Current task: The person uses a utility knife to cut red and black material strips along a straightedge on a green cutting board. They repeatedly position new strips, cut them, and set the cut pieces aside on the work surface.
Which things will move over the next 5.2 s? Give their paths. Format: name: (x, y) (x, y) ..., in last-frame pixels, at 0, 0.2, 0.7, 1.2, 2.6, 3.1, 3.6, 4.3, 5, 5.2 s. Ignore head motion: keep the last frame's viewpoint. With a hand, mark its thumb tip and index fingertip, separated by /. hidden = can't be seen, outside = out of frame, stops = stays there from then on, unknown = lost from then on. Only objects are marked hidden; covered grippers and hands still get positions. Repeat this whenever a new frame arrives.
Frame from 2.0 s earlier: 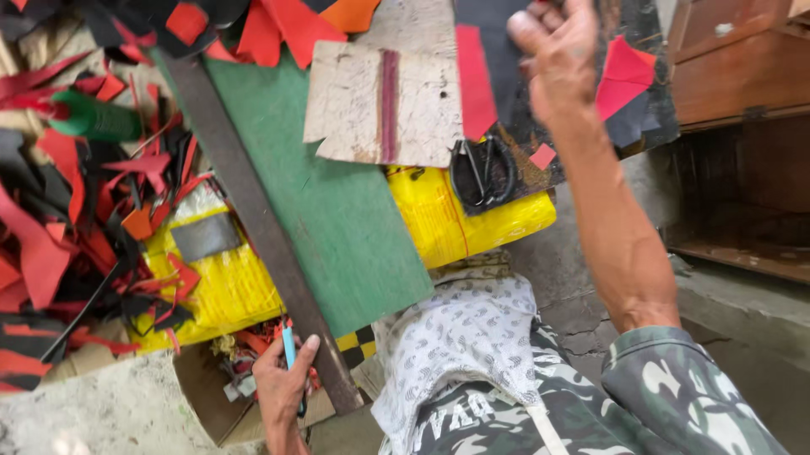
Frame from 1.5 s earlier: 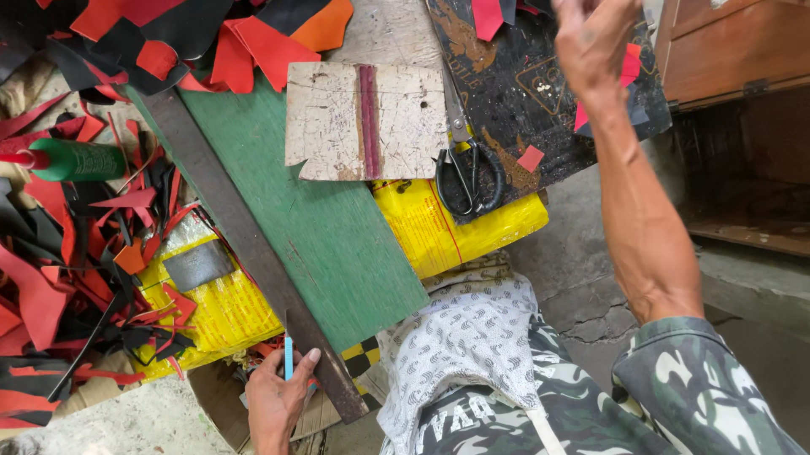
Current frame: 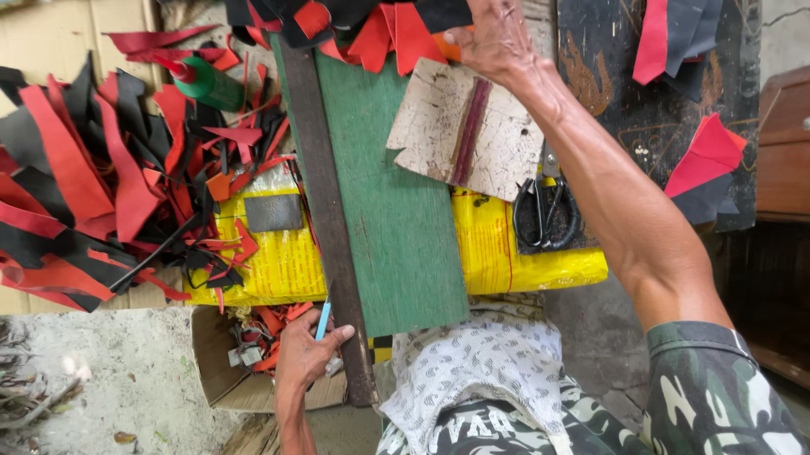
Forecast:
long dark metal straightedge: (327, 212) (331, 221) (337, 216) (326, 201) (315, 197) (287, 269) (343, 237) (352, 230) (357, 228) (356, 225)
light blue utility knife: (324, 318) (326, 317) (329, 315) (316, 317) (310, 325) (240, 371) (328, 339) (348, 342) stops
red and black material piece: (420, 9) outside (416, 48) (477, 137) (467, 145) (378, 202) (360, 175) (367, 169) stops
left hand: (349, 330)/(331, 335) (352, 327)/(334, 330) (354, 326)/(335, 331) (346, 325)/(326, 331) (338, 331)/(323, 332) (263, 382)/(263, 373) (346, 335)/(351, 332) (362, 330)/(367, 350) stops
right hand: (444, 28)/outside outside outside/(460, 2) (513, 113)/(516, 96) (501, 120)/(507, 111) (401, 160)/(398, 148) (364, 141)/(365, 133) (369, 136)/(384, 141) (365, 140)/(385, 145) (360, 136)/(370, 134)

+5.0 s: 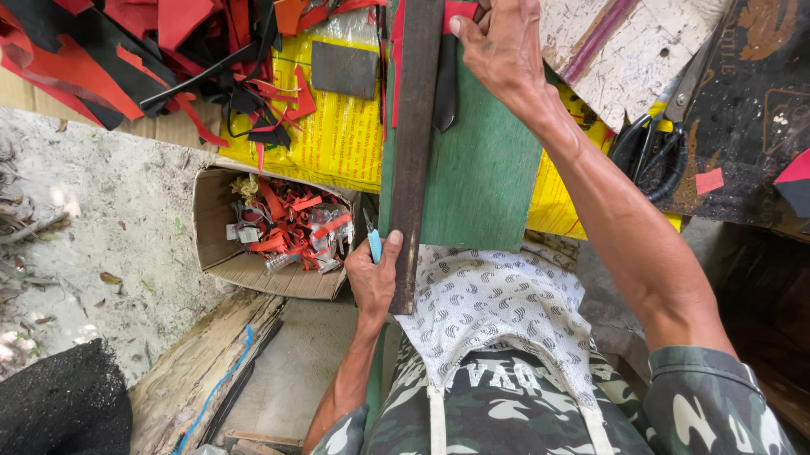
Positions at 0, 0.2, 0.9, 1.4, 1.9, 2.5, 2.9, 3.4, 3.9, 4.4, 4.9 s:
right hand: (458, 15)/(480, 29) (454, 8)/(468, 8) (456, 5)/(473, 13) outside/(479, 13) outside/(475, 9) (467, 2)/(480, 15) (468, 1)/(483, 16) (466, 12)/(484, 21) (422, 113)/(424, 26) (436, 143)/(424, 30) (437, 140)/(428, 28)

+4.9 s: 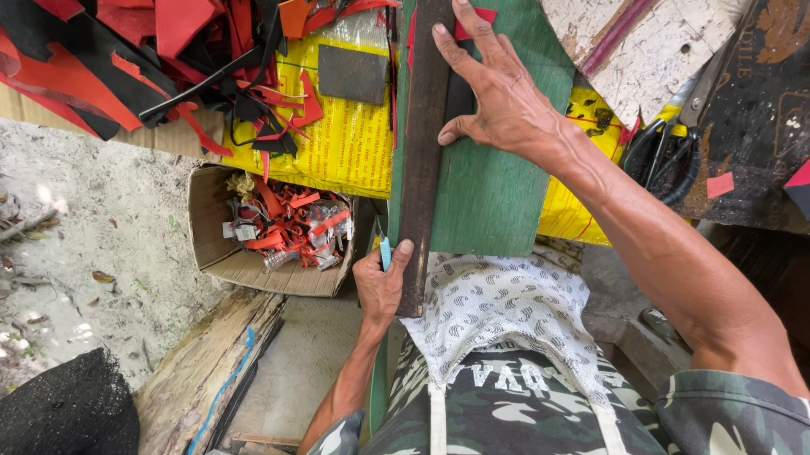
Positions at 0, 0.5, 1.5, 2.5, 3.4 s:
light blue utility knife: (385, 250) (385, 251) (392, 89) (404, 47) (404, 89)
left hand: (407, 243)/(403, 266) (408, 246)/(406, 265) (392, 108)/(395, 84) (402, 59)/(405, 48) (403, 97)/(402, 90)
right hand: (444, 142)/(437, 28) (443, 143)/(440, 31) (430, 134)/(434, 20) stops

